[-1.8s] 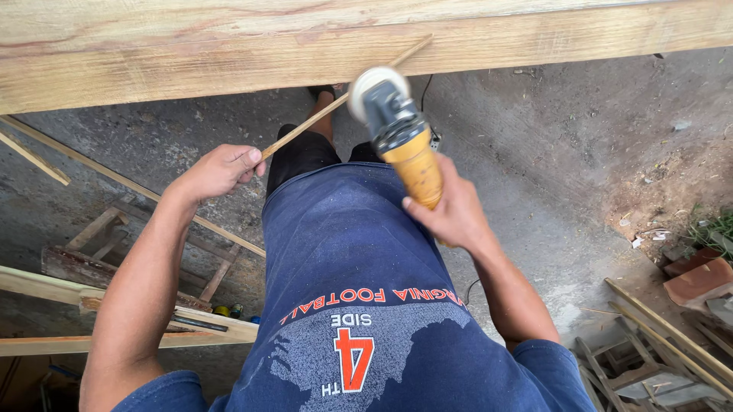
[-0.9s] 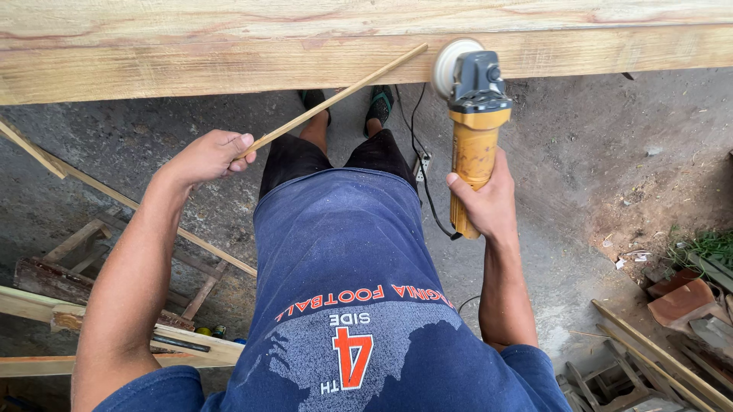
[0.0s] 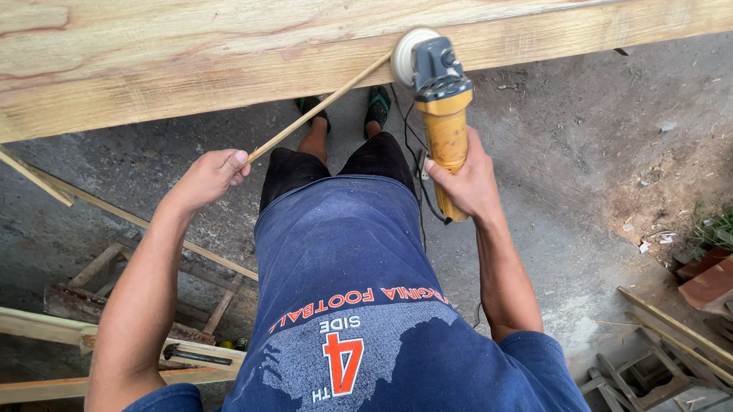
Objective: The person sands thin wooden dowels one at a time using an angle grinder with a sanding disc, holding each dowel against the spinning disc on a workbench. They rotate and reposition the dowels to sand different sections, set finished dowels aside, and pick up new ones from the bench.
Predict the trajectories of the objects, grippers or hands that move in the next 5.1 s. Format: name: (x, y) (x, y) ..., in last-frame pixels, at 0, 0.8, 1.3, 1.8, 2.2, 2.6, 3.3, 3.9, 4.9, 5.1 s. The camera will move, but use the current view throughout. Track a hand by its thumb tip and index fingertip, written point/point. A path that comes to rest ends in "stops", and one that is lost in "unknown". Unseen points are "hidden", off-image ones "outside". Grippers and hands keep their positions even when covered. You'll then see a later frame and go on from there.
yellow angle grinder with sanding disc: (442, 114) (480, 138) (386, 155) (427, 128) (413, 137) (447, 132) (483, 126) (453, 143) (403, 142) (446, 126)
thin wooden dowel: (321, 106) (348, 94) (345, 94) (339, 91) (346, 92) (359, 90) (361, 91) (360, 84) (350, 89) (359, 83)
left hand: (250, 150)/(247, 175) (279, 136)/(280, 126) (285, 133)/(274, 139) (272, 136)/(260, 141) (278, 137)/(267, 140) (287, 129)/(289, 148) (286, 129)/(289, 142) (292, 121)/(293, 125) (282, 128)/(283, 131) (282, 126)/(283, 130)
right hand: (426, 165)/(450, 130) (445, 187)/(470, 160) (382, 198)/(402, 157) (410, 174)/(434, 139) (404, 183)/(426, 147) (429, 179)/(456, 145) (453, 169)/(477, 144) (427, 185)/(449, 161) (399, 189)/(422, 149) (428, 174)/(455, 135)

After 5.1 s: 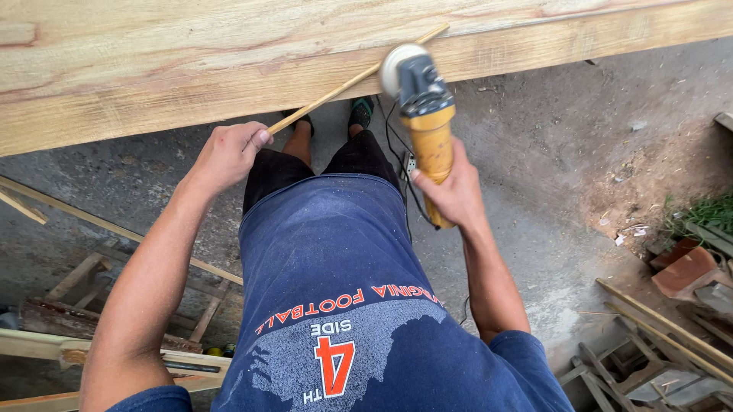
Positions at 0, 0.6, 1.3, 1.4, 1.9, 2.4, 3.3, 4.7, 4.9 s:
yellow angle grinder with sanding disc: (427, 127) (485, 110) (538, 177) (536, 180) (521, 172) (522, 165) (502, 179) (384, 182) (355, 200)
thin wooden dowel: (342, 88) (351, 79) (295, 68) (310, 71) (324, 47) (284, 90) (285, 111) (287, 138) (285, 142)
left hand: (267, 131)/(269, 135) (260, 131)/(257, 128) (382, 62)/(373, 40) (398, 50)/(391, 41) outside (202, 90)/(201, 78) (228, 151)/(227, 135) (209, 188)/(203, 185) (208, 191)/(203, 187)
right hand: (412, 174)/(437, 136) (458, 153)/(486, 124) (505, 196)/(517, 183) (502, 201)/(514, 188) (492, 189)/(502, 176) (492, 186)/(502, 171) (469, 213)/(484, 189) (370, 236)/(398, 195) (352, 251)/(375, 201)

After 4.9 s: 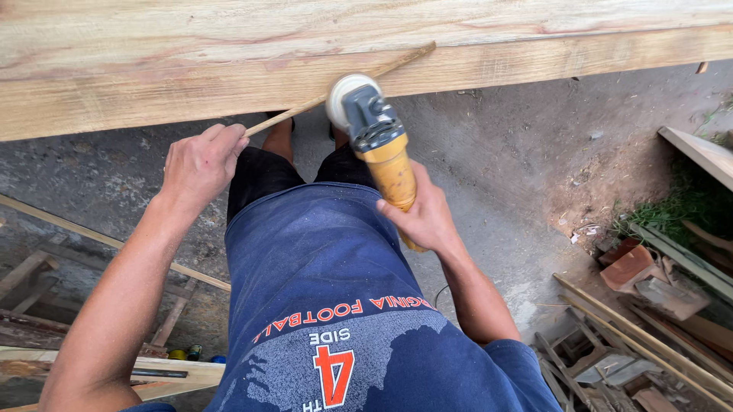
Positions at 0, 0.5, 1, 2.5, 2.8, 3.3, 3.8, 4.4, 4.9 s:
yellow angle grinder with sanding disc: (385, 158) (403, 147) (475, 124) (445, 126) (422, 143) (364, 164) (473, 122) (383, 166) (441, 142)
thin wooden dowel: (323, 98) (319, 101) (321, 99) (319, 108) (321, 108) (322, 112) (326, 108) (316, 114) (317, 114)
left hand: (246, 141)/(241, 136) (243, 143)/(241, 135) (247, 145)/(251, 147) (251, 152)/(249, 153) (253, 149)/(247, 152) (258, 150)/(251, 153) (256, 150)/(249, 152) (262, 142)/(256, 143) (262, 143)/(255, 145)
right hand: (382, 204)/(402, 161) (392, 192)/(415, 158) (447, 167)/(469, 143) (426, 169)/(447, 143) (408, 190)/(429, 156) (369, 213)/(386, 166) (449, 166)/(469, 146) (378, 214)/(399, 168) (418, 185)/(442, 156)

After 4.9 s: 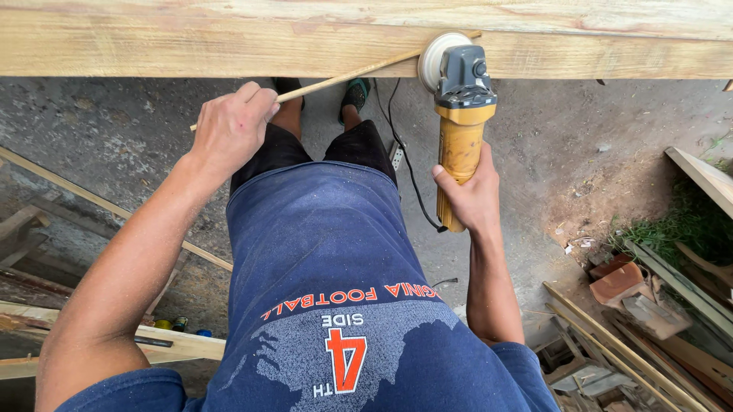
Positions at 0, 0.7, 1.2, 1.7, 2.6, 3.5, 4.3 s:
yellow angle grinder with sanding disc: (463, 126) (482, 114) (502, 106) (423, 142) (453, 126) (421, 130) (390, 145)
left hand: (275, 105)/(268, 106) (267, 106)/(262, 105) (267, 103)/(263, 101) (278, 105)/(271, 100) (280, 103)/(273, 103) (259, 108)/(256, 103) (271, 112)/(264, 108)
right hand: (434, 168)/(461, 142) (453, 154)/(477, 130) (468, 146)/(490, 126) (408, 189)/(434, 149) (426, 171)/(453, 141) (414, 179)/(440, 141) (389, 195)/(411, 147)

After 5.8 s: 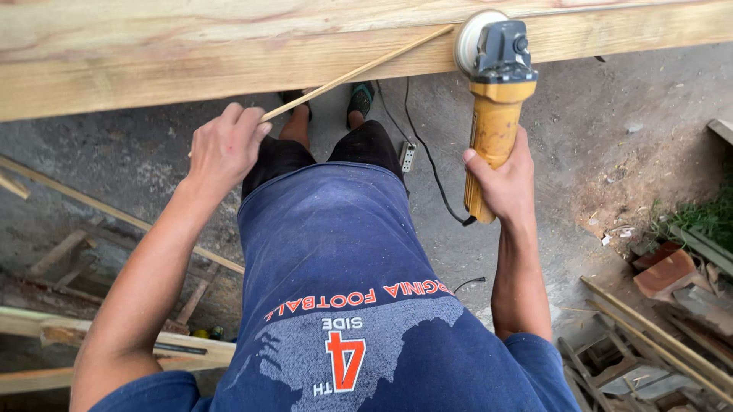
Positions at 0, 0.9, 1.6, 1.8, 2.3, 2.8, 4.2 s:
yellow angle grinder with sanding disc: (497, 110) (404, 141) (430, 127) (503, 98) (397, 142) (459, 119) (374, 143)
thin wooden dowel: (326, 87) (333, 87) (343, 84) (341, 83) (337, 83) (338, 82) (344, 79)
left hand: (265, 125)/(260, 119) (282, 119)/(275, 121) (277, 122)/(267, 130) (275, 121)/(267, 125) (284, 113)/(269, 117) (286, 113)/(271, 116) (288, 114)/(275, 120)
right hand: (469, 155)/(495, 129) (397, 189)/(422, 148) (418, 176)/(443, 138) (472, 145)/(496, 121) (391, 191)/(415, 146) (434, 166)/(462, 137) (376, 191)/(397, 143)

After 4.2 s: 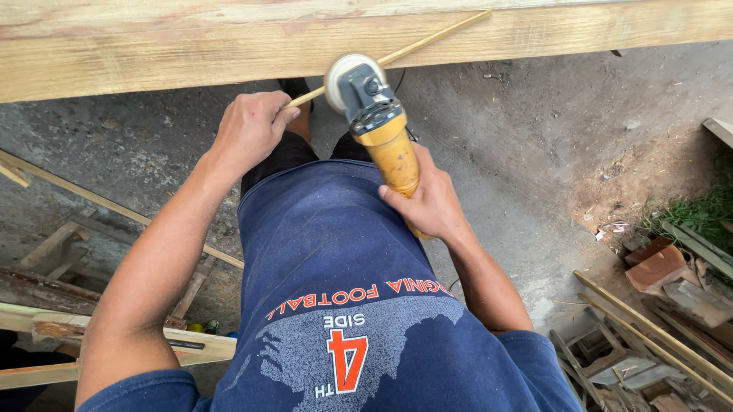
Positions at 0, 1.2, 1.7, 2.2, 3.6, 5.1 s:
yellow angle grinder with sanding disc: (384, 141) (482, 124) (385, 146) (474, 123) (492, 105) (430, 131)
thin wooden dowel: (355, 74) (352, 74) (352, 78) (351, 79) (353, 72) (339, 76)
left hand: (297, 108)/(284, 114) (291, 102)/(285, 99) (288, 106)/(287, 96) (288, 107)/(283, 102) (277, 106)/(275, 99) (262, 108)/(252, 114)
right hand: (384, 189)/(407, 141) (452, 166)/(480, 142) (384, 199)/(406, 151) (444, 167)/(470, 141) (465, 150)/(491, 121) (427, 184)/(450, 138)

